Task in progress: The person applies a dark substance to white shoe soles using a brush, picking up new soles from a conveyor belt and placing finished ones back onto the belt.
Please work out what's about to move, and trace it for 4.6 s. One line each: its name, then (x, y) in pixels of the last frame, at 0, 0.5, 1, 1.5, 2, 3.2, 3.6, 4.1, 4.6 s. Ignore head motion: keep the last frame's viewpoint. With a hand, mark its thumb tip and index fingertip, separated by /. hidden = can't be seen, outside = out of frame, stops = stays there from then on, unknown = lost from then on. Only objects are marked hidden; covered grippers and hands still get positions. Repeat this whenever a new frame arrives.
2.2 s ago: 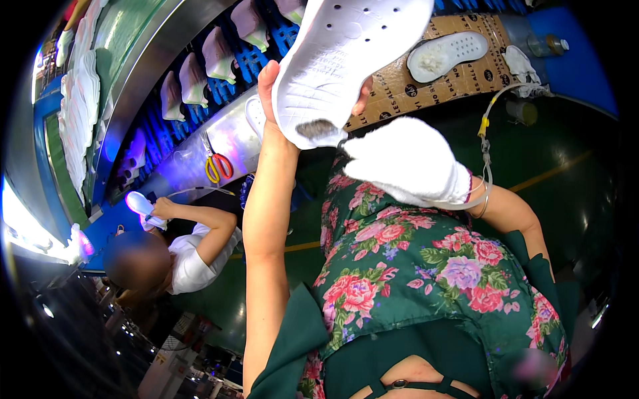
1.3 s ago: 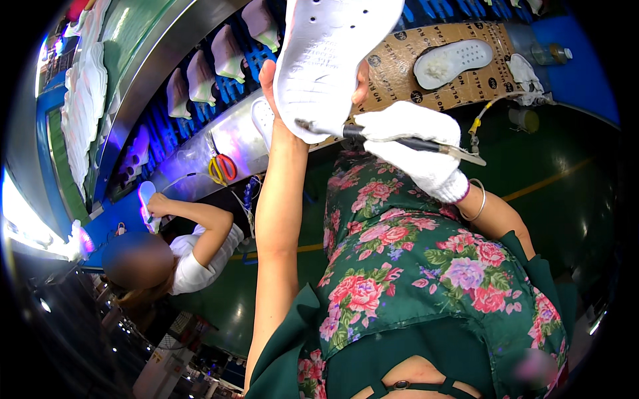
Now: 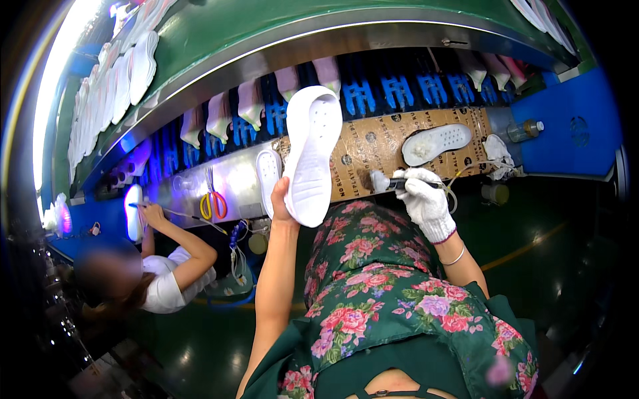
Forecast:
black-handled glue brush: (401, 184) (398, 178) (390, 172) (384, 160) (401, 160) (356, 173) (345, 168) (325, 226) (318, 208)
white shoe sole: (312, 157) (300, 170) (284, 175) stops
white shoe sole: (143, 66) (143, 66) (143, 66) (141, 105) (290, 220) (335, 195) (318, 181) (291, 164) (281, 154)
left hand: (278, 175)/(312, 150) (284, 181)/(305, 169) (220, 162)/(220, 158) (144, 140)/(139, 152) (234, 169)/(241, 165) (289, 189)/(333, 162) (271, 179)/(311, 152) (247, 164)/(300, 134) (236, 150)/(301, 124)
right hand: (409, 183)/(406, 172) (406, 177)/(402, 168) (398, 171)/(395, 162) (393, 158)/(390, 148) (414, 163)/(409, 148) (355, 194)/(349, 181) (352, 191)/(341, 178) (332, 231)/(321, 220) (327, 229)/(317, 224)

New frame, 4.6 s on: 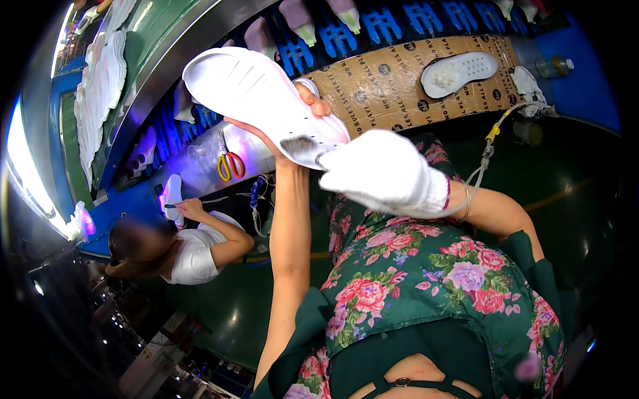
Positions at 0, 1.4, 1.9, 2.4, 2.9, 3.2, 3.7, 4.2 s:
black-handled glue brush: (326, 162) (345, 166) (395, 102) (390, 127) (386, 129) (359, 95) (348, 95) (328, 119)
white shoe sole: (268, 108) (358, 121) (340, 102) (349, 127) (335, 101) (334, 99) (327, 86) (311, 75)
left hand: (228, 112)/(295, 68) (371, 89)/(355, 101) (300, 71)/(361, 77) (310, 114)/(339, 99) (293, 132)/(336, 88) (300, 122)/(337, 83) (307, 113)/(343, 75) (293, 107)/(336, 67)
right hand: (341, 184)/(326, 180) (357, 177)/(347, 174) (400, 107)/(392, 91) (383, 130)/(378, 120) (384, 142)/(380, 125) (376, 134)/(362, 96) (353, 126)/(344, 99) (344, 150)/(331, 106)

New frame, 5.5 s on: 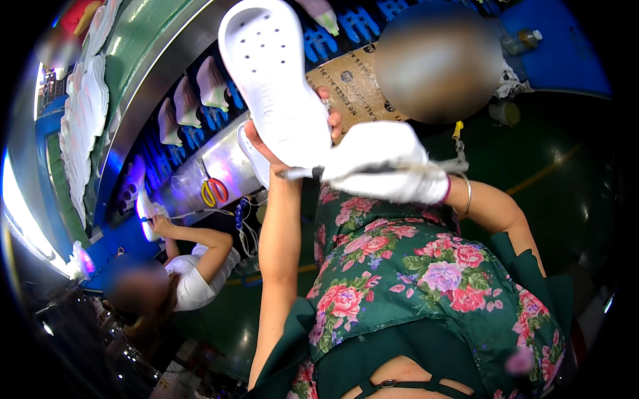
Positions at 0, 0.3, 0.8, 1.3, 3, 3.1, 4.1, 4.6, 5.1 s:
black-handled glue brush: (334, 173) (352, 186) (331, 182) (316, 180) (380, 118) (379, 119) (385, 104) (398, 79) (327, 137)
white shoe sole: (277, 88) (283, 87) (324, 102) (300, 87) (245, 154) (247, 157) (214, 189) stops
white shoe sole: hidden hidden hidden hidden (107, 88) (107, 88) (109, 82) (234, 165) (332, 167)
left hand: (235, 123)/(294, 76) (221, 132)/(303, 78) (231, 105)/(323, 73) (232, 100)/(311, 70) (242, 166)/(261, 139) (244, 168)/(261, 141) (123, 99)/(105, 113) (151, 178)/(137, 171) (277, 162)/(342, 142)
right hand: (343, 185)/(326, 176) (345, 194)/(334, 185) (349, 202)/(332, 193) (338, 194)/(318, 189) (386, 115)/(382, 105) (385, 117)/(380, 107) (394, 100)/(390, 90) (414, 80)/(407, 64) (331, 144)/(318, 125)

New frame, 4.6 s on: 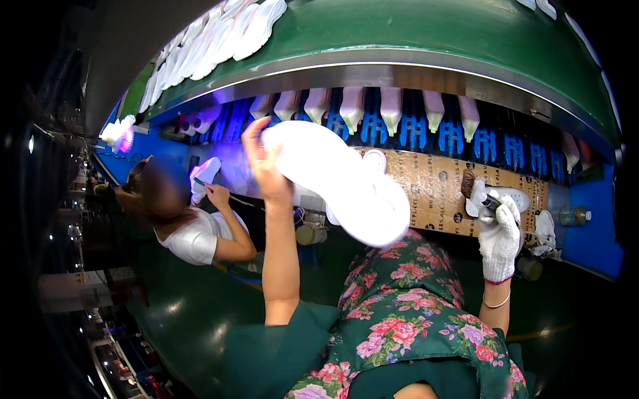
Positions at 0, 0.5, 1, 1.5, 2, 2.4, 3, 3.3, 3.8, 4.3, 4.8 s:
black-handled glue brush: (490, 202) (445, 213) (448, 186) (420, 207) (420, 224) (408, 203) (391, 238) (379, 226) (391, 242) (409, 233) (466, 202)
white shoe sole: (339, 182) (406, 234) (415, 212) (396, 201) (378, 170) (368, 148) (381, 142) (403, 164) (419, 200) (425, 189) (422, 171)
left hand: (278, 136)/(268, 120) (375, 204)/(425, 221) (384, 194)/(421, 184) (366, 185)/(415, 183) (342, 157)/(403, 164) (330, 139)/(397, 155) (351, 120)/(408, 149) (375, 122)/(426, 162) (421, 162)/(424, 175) (444, 159)/(431, 169) (408, 133)/(444, 167)
right hand: (499, 209)/(500, 196) (444, 219)/(445, 202) (445, 215)/(443, 192) (422, 233)/(415, 219) (416, 231)/(415, 218) (408, 229)/(407, 214) (387, 247)/(383, 236) (382, 249)/(373, 238) (392, 255)/(388, 245) (408, 243)/(407, 235) (466, 207)/(471, 191)

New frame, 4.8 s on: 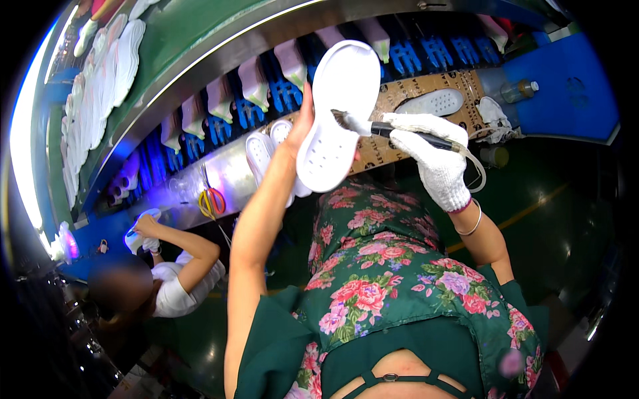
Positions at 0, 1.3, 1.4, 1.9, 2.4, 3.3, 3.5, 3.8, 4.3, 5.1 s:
black-handled glue brush: (392, 132) (348, 93) (346, 95) (339, 124) (325, 134) (331, 132) (356, 123) (366, 133) (355, 177) (355, 161)
white shoe sole: (337, 117) (327, 120) (327, 118) (332, 101) (322, 103) (324, 96) (317, 97) (315, 89) (326, 81) (373, 96)
left hand: (303, 88)/(357, 103) (297, 132)/(336, 108) (299, 132)/(337, 109) (305, 127)/(340, 107) (303, 127)/(336, 108) (292, 118)/(336, 95) (287, 115)/(338, 88) (277, 112)/(344, 80) (265, 102)/(359, 81) (274, 80)/(358, 64)
right hand: (395, 137)/(393, 117) (359, 141)/(346, 110) (356, 134)/(348, 109) (350, 147)/(347, 122) (340, 149)/(343, 125) (350, 160)/(350, 119) (362, 157)/(354, 133) (362, 159)/(360, 139) (354, 188)/(348, 173) (365, 189)/(356, 176)

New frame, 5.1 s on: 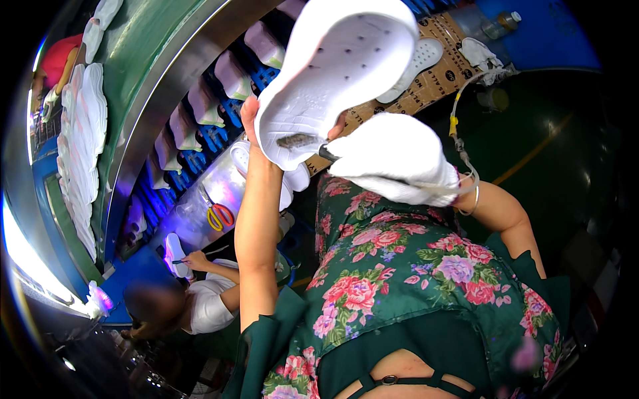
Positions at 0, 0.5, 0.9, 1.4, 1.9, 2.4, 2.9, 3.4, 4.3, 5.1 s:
black-handled glue brush: (332, 154) (353, 176) (388, 97) (450, 96) (403, 105) (356, 107) (301, 144) (277, 159) (269, 169) (277, 174)
white shoe sole: (324, 85) (328, 80) (328, 83) outside hidden hidden hidden hidden hidden hidden
white shoe sole: (96, 108) (96, 108) (96, 108) (96, 108) (96, 108) (96, 108) (262, 201) (284, 180) (270, 151) (222, 147)
left hand: (221, 101)/(307, 50) (234, 85)/(311, 44) (272, 92)/(317, 68) (166, 22)/outside outside (108, 149)/(105, 148) (213, 163)/(211, 148) (255, 182)/(309, 161) (242, 167)/(265, 124) (225, 138)/(262, 106)
right hand: (351, 180)/(336, 171) (347, 186)/(339, 176) (378, 100)/(369, 83) (459, 105)/(459, 91) (410, 104)/(408, 94) (363, 104)/(358, 94) (312, 145)/(298, 128) (287, 166)/(277, 151) (294, 188)/(274, 183) (302, 193)/(278, 192)

